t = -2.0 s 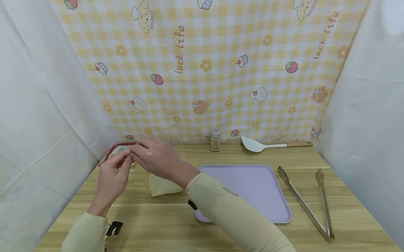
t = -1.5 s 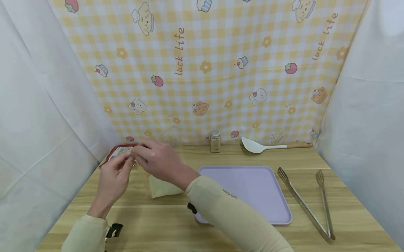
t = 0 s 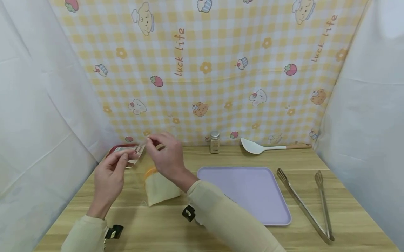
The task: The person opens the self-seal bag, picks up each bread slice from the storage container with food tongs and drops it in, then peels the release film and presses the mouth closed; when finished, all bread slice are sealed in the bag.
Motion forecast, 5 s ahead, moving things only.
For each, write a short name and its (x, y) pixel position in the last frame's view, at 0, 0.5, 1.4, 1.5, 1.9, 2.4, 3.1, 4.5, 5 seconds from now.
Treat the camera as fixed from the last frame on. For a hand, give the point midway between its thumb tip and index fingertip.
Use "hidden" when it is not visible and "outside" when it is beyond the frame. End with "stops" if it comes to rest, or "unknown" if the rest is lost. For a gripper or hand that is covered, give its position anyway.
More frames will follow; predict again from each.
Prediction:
clear self-seal bag with bread slices: (159, 179) (159, 175) (159, 174) (159, 174) (159, 174) (158, 174) (155, 175) (153, 176) (151, 176)
thin clear release film strip: (145, 143) (161, 134) (173, 129) (174, 128) (179, 127) (187, 124) (198, 123) hidden hidden
left hand: (126, 153) (124, 153) (124, 152) (123, 152) (123, 152) (121, 152) (116, 153) (112, 152) (112, 153)
right hand: (143, 140) (159, 131) (185, 122) (187, 122) (193, 121) (201, 117) (214, 113) (240, 109) (257, 110)

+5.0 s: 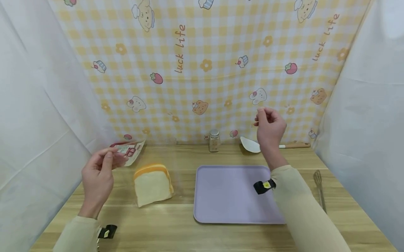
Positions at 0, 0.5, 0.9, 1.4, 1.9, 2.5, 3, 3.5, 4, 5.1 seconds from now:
thin clear release film strip: hidden hidden (297, 203) (298, 218) (297, 214) (295, 213) (294, 212) (294, 212) (294, 212) hidden
right hand: (258, 109) (284, 134) (295, 176) (290, 196) (285, 190) (204, 153) (165, 141) (168, 141) (175, 140) (176, 140)

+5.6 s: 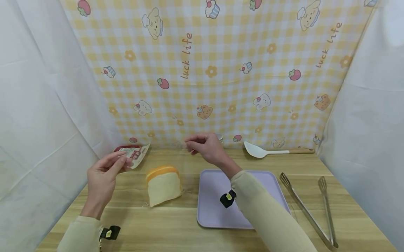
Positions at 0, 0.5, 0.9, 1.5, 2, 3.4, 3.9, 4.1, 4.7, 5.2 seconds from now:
left hand: (122, 156) (122, 157) (123, 158) (122, 158) (122, 157) (126, 156) (127, 156) (128, 157) stops
right hand: (183, 143) (187, 145) (187, 146) (184, 142) (184, 142) (184, 140) (147, 149) (137, 156) (133, 164) (141, 161)

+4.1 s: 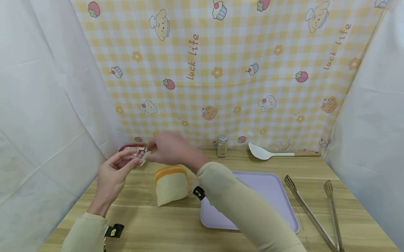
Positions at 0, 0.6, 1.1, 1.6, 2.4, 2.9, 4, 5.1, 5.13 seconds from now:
right hand: (143, 156) (139, 164) (146, 161) (158, 159) (172, 156) (180, 155) (186, 150) stops

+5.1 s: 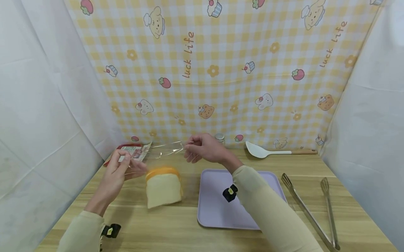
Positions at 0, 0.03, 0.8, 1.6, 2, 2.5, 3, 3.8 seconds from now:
clear self-seal bag with bread slices: (163, 177) (163, 178) (158, 194) (158, 198) (160, 197) (162, 197) (162, 197) hidden
left hand: (127, 157) (126, 157) (129, 161) (140, 166) (143, 167) (146, 169) (148, 170) unknown
right hand: (182, 150) (182, 151) (181, 160) (183, 167) (187, 168) (191, 170) (193, 170) unknown

